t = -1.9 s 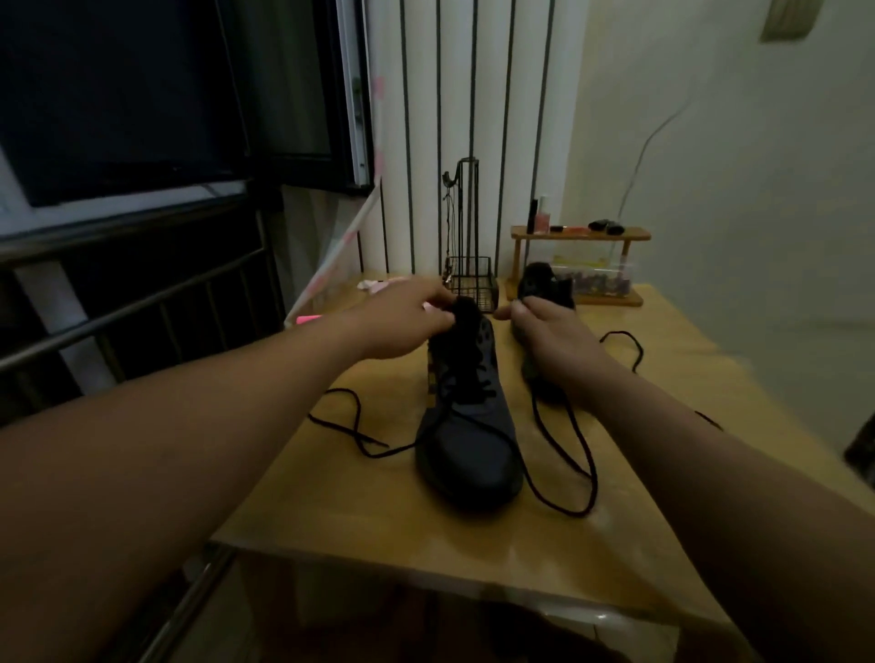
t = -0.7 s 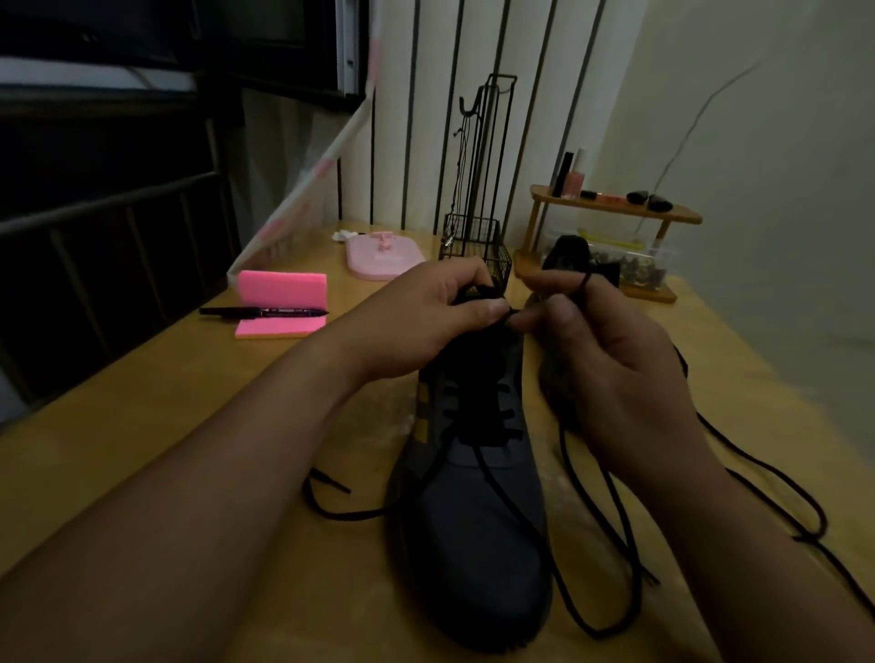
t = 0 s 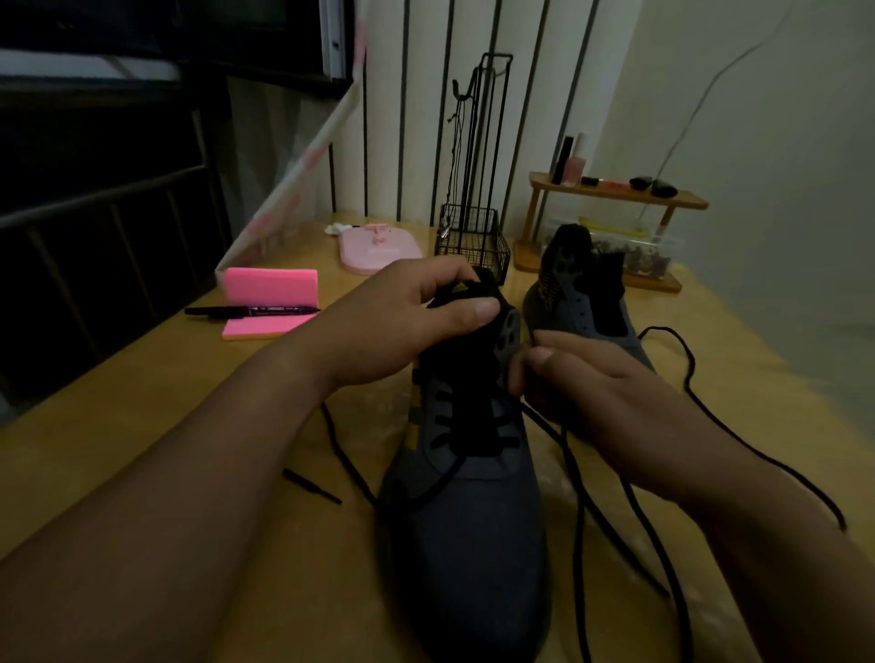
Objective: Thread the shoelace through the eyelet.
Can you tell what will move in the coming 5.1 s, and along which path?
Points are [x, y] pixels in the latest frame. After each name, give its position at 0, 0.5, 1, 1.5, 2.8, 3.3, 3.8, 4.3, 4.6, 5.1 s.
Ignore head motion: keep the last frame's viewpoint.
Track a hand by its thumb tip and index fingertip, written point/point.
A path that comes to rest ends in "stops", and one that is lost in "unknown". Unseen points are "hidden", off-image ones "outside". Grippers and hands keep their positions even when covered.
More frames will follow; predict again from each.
dark grey sneaker with yellow stripes: [468, 485] [487, 475] [477, 476] [471, 480] [468, 487] [455, 472] stops
black shoelace: [473, 437] [486, 424] [480, 429] [478, 433] [466, 437] [470, 413] [458, 417] [458, 401] [460, 408] [458, 390]
left hand: [483, 302]/[484, 312] [472, 286]/[474, 300] [477, 282]/[481, 293] [479, 287]/[482, 298] [486, 283]/[488, 247] [458, 392]/[452, 389] [334, 297]/[332, 313] [280, 315]/[275, 316] [405, 397]/[381, 413] [296, 298]/[279, 320]
right hand: [528, 343]/[512, 395] [524, 353]/[512, 361] [515, 355]/[509, 364] [512, 378]/[510, 389] [474, 374]/[468, 409] [477, 374]/[471, 408] [539, 336]/[517, 328] [548, 317]/[520, 285] [526, 288]/[499, 296] [505, 312]/[498, 307]

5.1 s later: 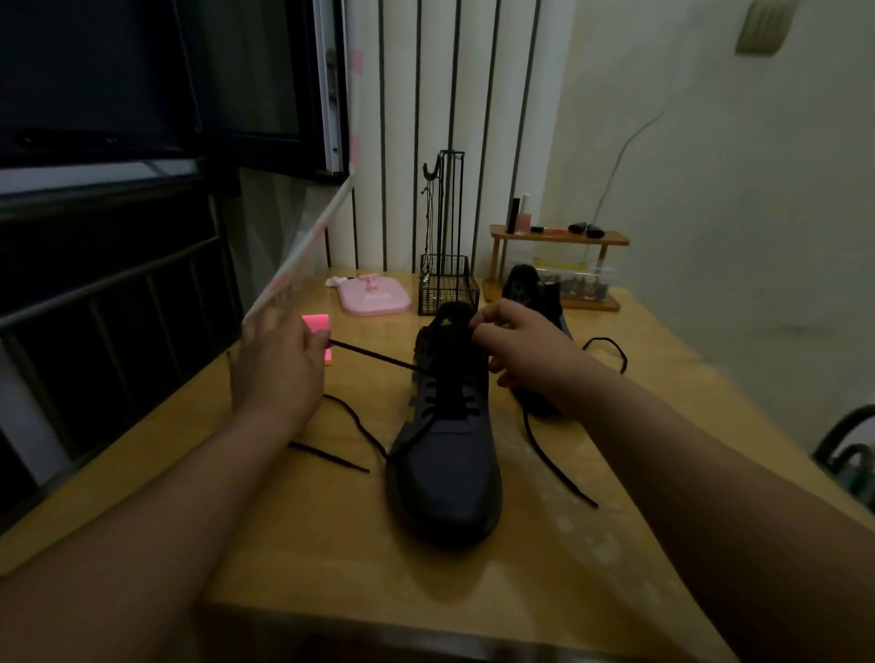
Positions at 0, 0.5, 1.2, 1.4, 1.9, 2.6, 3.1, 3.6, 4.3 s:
black shoelace: [446, 390] [431, 398] [370, 394] [428, 377] [428, 385] [447, 390] stops
left hand: [326, 332]/[313, 349] [414, 420]/[404, 432] [352, 297]/[366, 286] [304, 361]/[318, 340] [358, 342]/[356, 374] [447, 319]/[465, 300] [408, 315]/[420, 333] [410, 314]/[421, 328] [411, 367]/[421, 369]
right hand: [472, 328]/[467, 325] [455, 366]/[427, 351] [381, 402]/[364, 409] [464, 322]/[446, 326] [469, 323]/[453, 330] [441, 326]/[432, 326] [437, 323]/[460, 336] [442, 312]/[433, 325] [462, 301]/[443, 312]

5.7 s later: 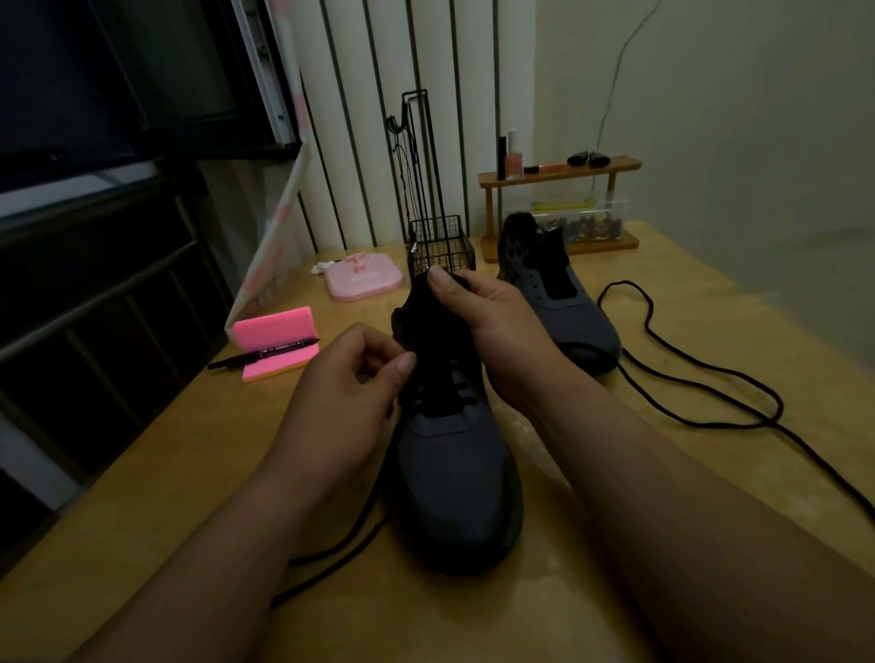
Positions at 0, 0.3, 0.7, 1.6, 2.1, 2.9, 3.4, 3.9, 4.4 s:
dark grey sneaker with yellow stripes: [451, 431] [455, 430] [455, 433] [450, 433] [468, 437] [443, 456] [445, 459] [446, 446] [446, 452]
black shoelace: [437, 390] [440, 390] [440, 392] [439, 382] [453, 377] [445, 366] [444, 364] [450, 359] [450, 357]
left hand: [407, 356]/[406, 364] [417, 352]/[422, 358] [418, 352]/[425, 360] [428, 354]/[436, 366] [437, 364]/[426, 362] [439, 441]/[399, 359] [437, 448]/[386, 381] [406, 400]/[390, 352] [390, 357]/[379, 377]
right hand: [433, 276]/[422, 298] [432, 275]/[420, 296] [430, 275]/[421, 299] [449, 346]/[449, 350] [475, 298]/[466, 313] [579, 210]/[577, 234] [624, 207]/[616, 213] [627, 172]/[619, 200] [650, 199]/[642, 225]

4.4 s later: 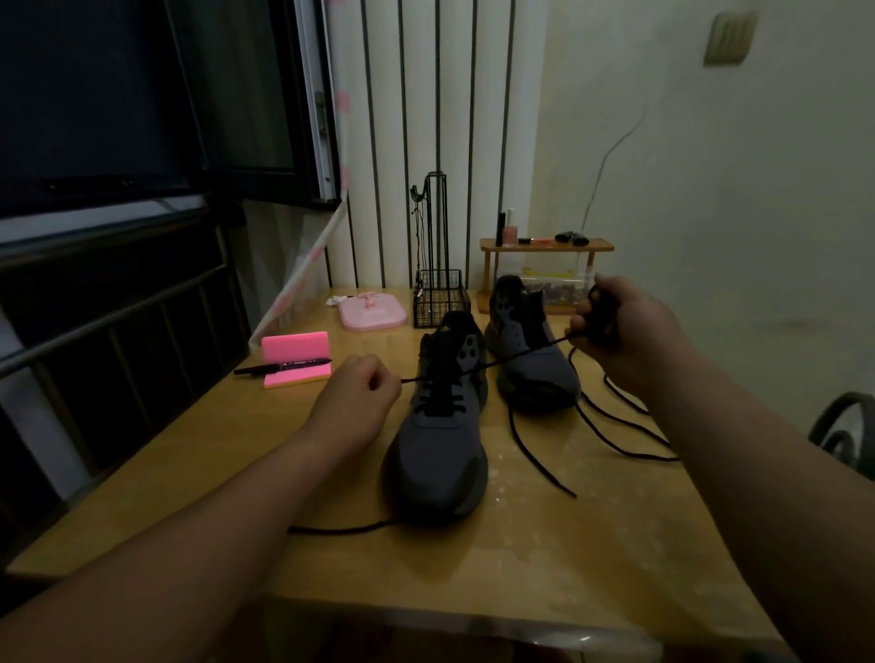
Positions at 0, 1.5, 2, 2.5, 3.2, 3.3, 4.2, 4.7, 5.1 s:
black shoelace: [444, 379] [443, 384] [445, 384] [442, 382] [376, 422] [441, 384] [460, 381] stops
left hand: [397, 375]/[387, 389] [430, 312]/[418, 328] [402, 297]/[418, 300] [385, 225]/[417, 218] [406, 289]/[426, 294] [395, 295]/[415, 299] [446, 372]/[455, 374] [446, 371]/[455, 377] [453, 369]/[463, 372]
right hand: [598, 280]/[591, 297] [501, 354]/[509, 397] [528, 371]/[534, 390] [461, 346]/[439, 373] [396, 367]/[384, 410] [466, 309]/[455, 322] [484, 362]/[495, 352] [483, 359]/[493, 351] [477, 357]/[474, 365]

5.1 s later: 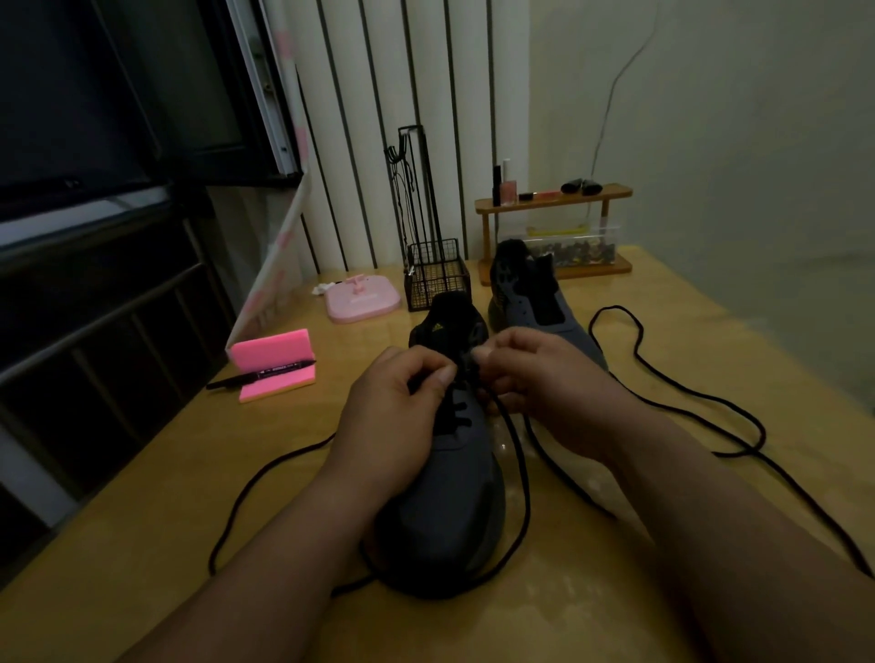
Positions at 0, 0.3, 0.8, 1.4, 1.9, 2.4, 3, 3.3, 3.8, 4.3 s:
dark grey sneaker with yellow stripes: [451, 448] [454, 444] [457, 444] [469, 456] [438, 449] [453, 451] [452, 426] [450, 435] [434, 439] [443, 475]
black shoelace: [459, 383] [461, 381] [446, 386] [449, 391] [427, 391] [439, 394] [475, 378] [482, 405] [419, 399] [402, 408]
left hand: [445, 369]/[458, 372] [438, 375]/[454, 344] [419, 420]/[418, 382] [431, 503]/[413, 534] [361, 470]/[367, 506] [385, 405]/[401, 401] [465, 424]/[412, 366] [454, 405]/[422, 367] [386, 425]/[375, 413] [394, 413]/[396, 427]
right hand: [474, 350]/[472, 359] [534, 303]/[510, 310] [474, 369]/[482, 375] [481, 359]/[485, 379] [479, 367]/[469, 384] [559, 306]/[531, 301] [561, 293]/[566, 301] [475, 392]/[483, 409] [510, 315]/[525, 288] [421, 404]/[397, 358]

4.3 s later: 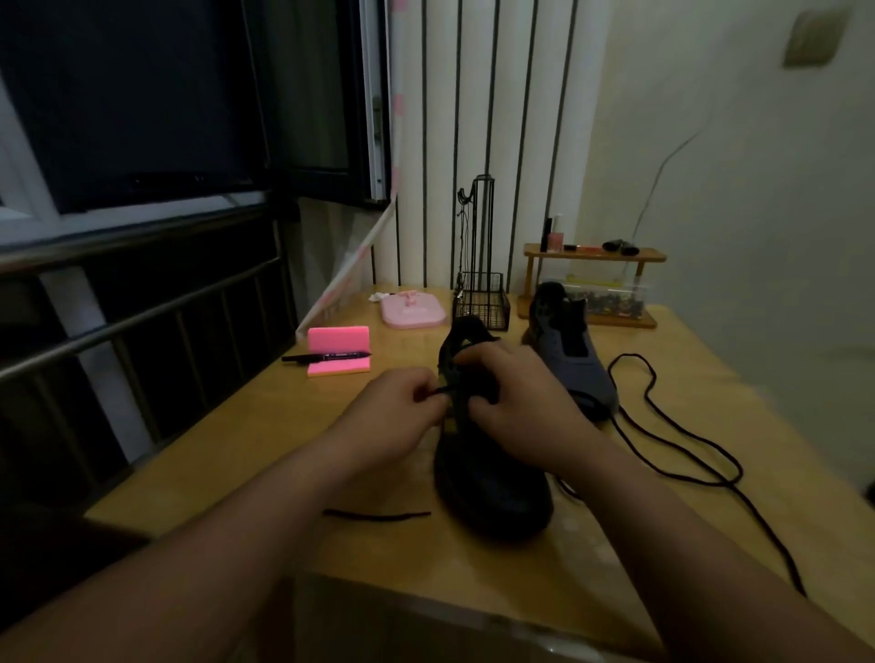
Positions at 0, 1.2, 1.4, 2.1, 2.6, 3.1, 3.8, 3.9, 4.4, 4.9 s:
black shoelace: [453, 392] [483, 386] [475, 381] [455, 383] [456, 394] [462, 394] stops
left hand: [446, 396]/[446, 406] [444, 353]/[440, 385] [476, 345]/[474, 365] [432, 379]/[434, 371] [424, 379]/[438, 372] [438, 382]/[427, 344] [390, 365]/[388, 379] [426, 363]/[423, 389] [341, 339]/[342, 353] [387, 322]/[395, 348]
right hand: [468, 392]/[455, 355] [521, 369]/[507, 356] [479, 363]/[468, 352] [467, 363]/[460, 374] [470, 375]/[456, 378] [467, 377]/[450, 378] [496, 350]/[490, 347] [497, 332]/[491, 329] [503, 377]/[502, 364] [475, 396]/[500, 407]

